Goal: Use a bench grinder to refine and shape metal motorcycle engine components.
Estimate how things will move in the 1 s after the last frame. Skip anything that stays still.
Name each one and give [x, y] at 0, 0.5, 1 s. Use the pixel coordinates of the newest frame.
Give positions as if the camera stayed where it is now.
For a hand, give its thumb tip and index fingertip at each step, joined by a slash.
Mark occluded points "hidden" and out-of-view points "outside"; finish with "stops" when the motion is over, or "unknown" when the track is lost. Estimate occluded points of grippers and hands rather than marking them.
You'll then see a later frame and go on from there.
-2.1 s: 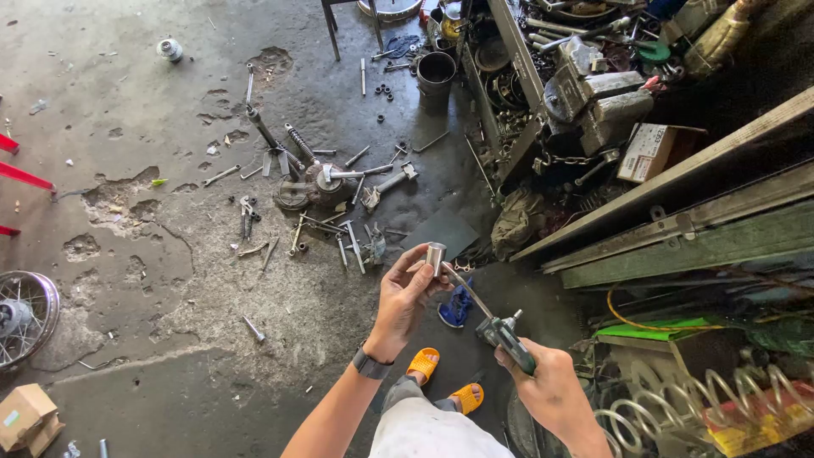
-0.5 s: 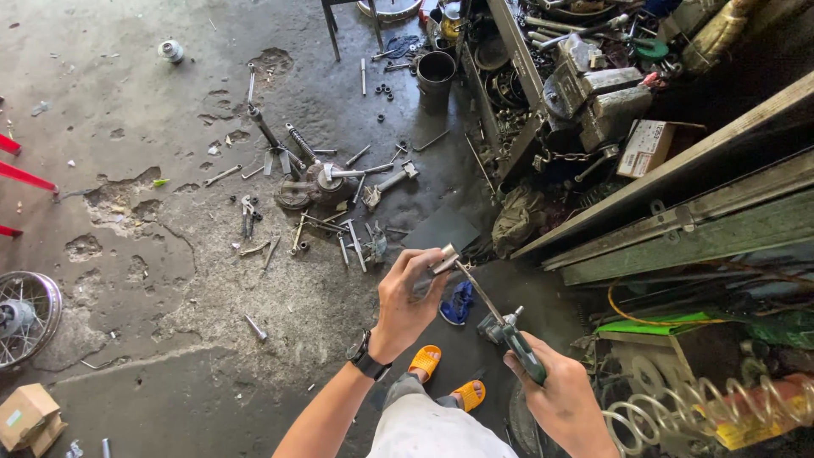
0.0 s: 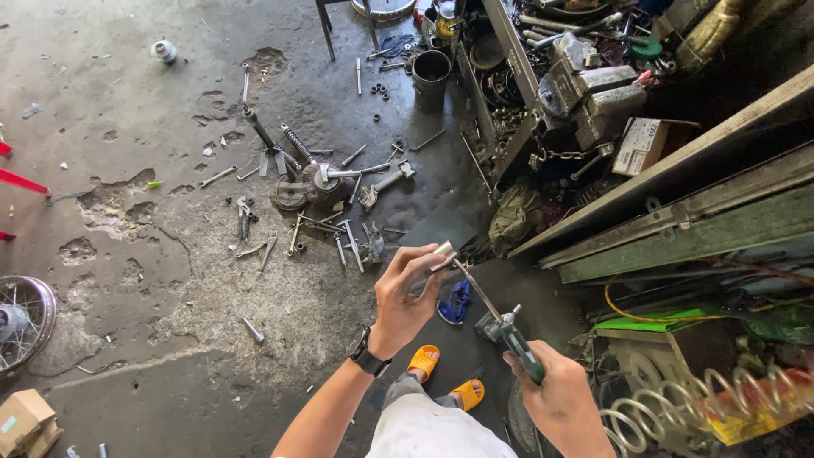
right hand: [515, 366]/[515, 355] [519, 374]/[515, 356] [536, 387]/[517, 337]

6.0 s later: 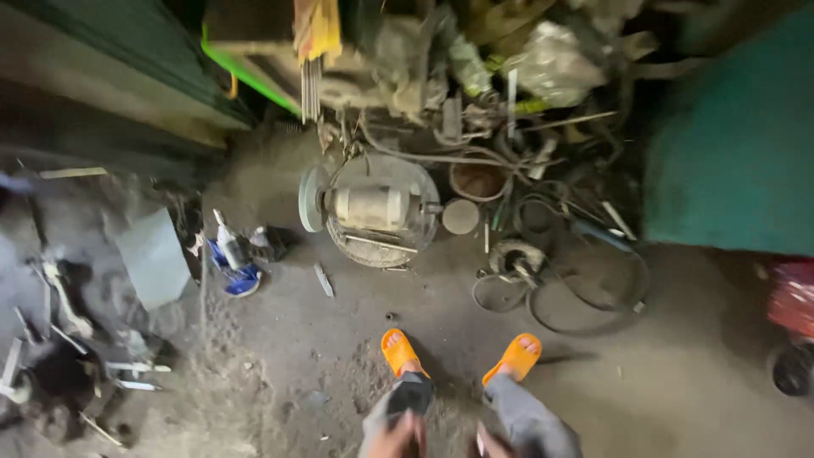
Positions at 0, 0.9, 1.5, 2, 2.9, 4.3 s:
small shiny metal cylinder pin: hidden [451, 247] [434, 244] [432, 244] [426, 243] [426, 243]
left hand: [409, 388]/[414, 394] [421, 262]/[419, 260] [428, 253]/[428, 245] stops
right hand: [475, 400]/[473, 392] [442, 252]/[450, 246] [436, 245]/[438, 237] [440, 244]/[437, 243] [434, 243]/[429, 247] [435, 243]/[430, 242]

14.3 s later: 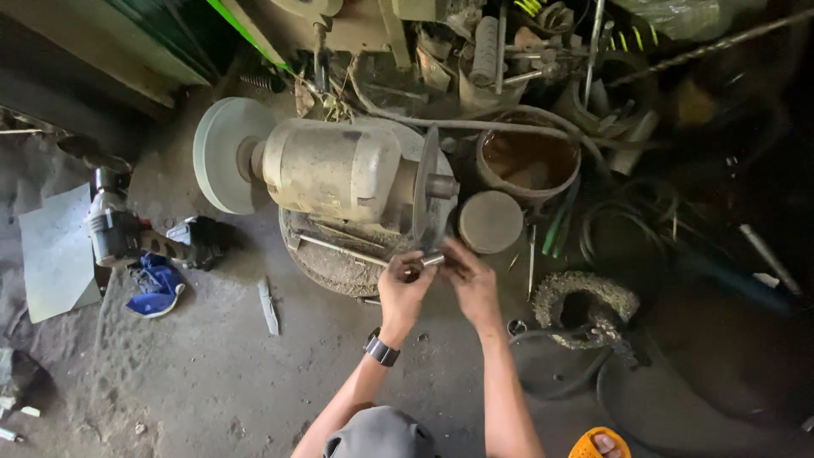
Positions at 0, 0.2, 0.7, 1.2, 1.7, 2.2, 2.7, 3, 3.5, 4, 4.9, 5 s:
small shiny metal cylinder pin: [432, 260] [424, 260] [432, 255] [429, 246] [429, 243] [427, 244] [430, 254] [436, 296] outside outside outside outside
left hand: [431, 268]/[420, 254] [427, 268]/[413, 256] [416, 257]/[419, 252] [420, 257]/[417, 253] [417, 257]/[416, 251] [417, 256]/[417, 250] [418, 265]/[416, 261] [405, 321]/[408, 313] outside outside outside outside
right hand: [442, 270]/[443, 243] [430, 275]/[431, 254] [428, 266]/[437, 249] [427, 256]/[431, 243] [427, 253]/[434, 240] [426, 253]/[434, 238] [428, 264]/[433, 249] [432, 300]/[437, 299] outside outside outside outside

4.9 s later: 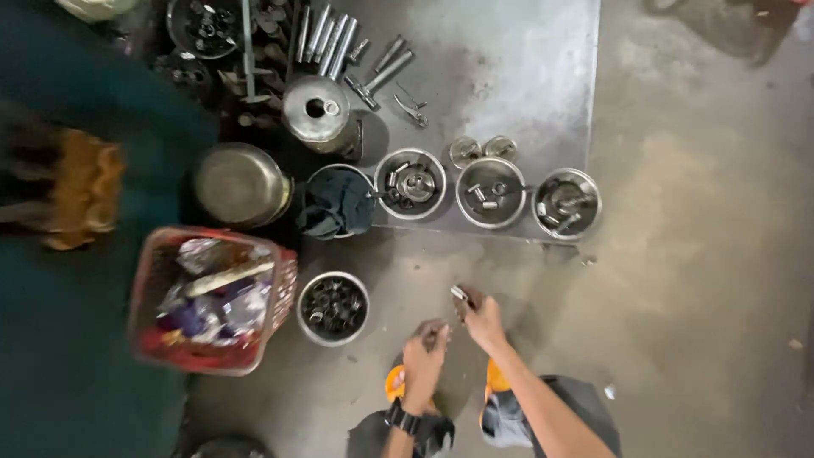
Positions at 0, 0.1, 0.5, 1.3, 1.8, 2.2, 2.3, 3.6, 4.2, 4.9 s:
small shiny metal cylinder pin: [460, 295] [453, 256] [421, 196] hidden hidden hidden hidden hidden hidden hidden
small shiny metal cylinder pin: [490, 205] [490, 205] [490, 205] [474, 221] [462, 233] [482, 452] outside outside outside outside
left hand: [443, 330]/[445, 326] [438, 296]/[434, 287] [444, 288]/[435, 263] [450, 282]/[441, 259] [439, 257]/[433, 243] outside/[447, 407] outside outside outside outside
right hand: [457, 300]/[458, 292] [451, 261]/[455, 251] [418, 209]/[423, 200] [483, 212]/[491, 205] [462, 238]/[458, 233] [490, 447]/[461, 399] outside outside outside outside

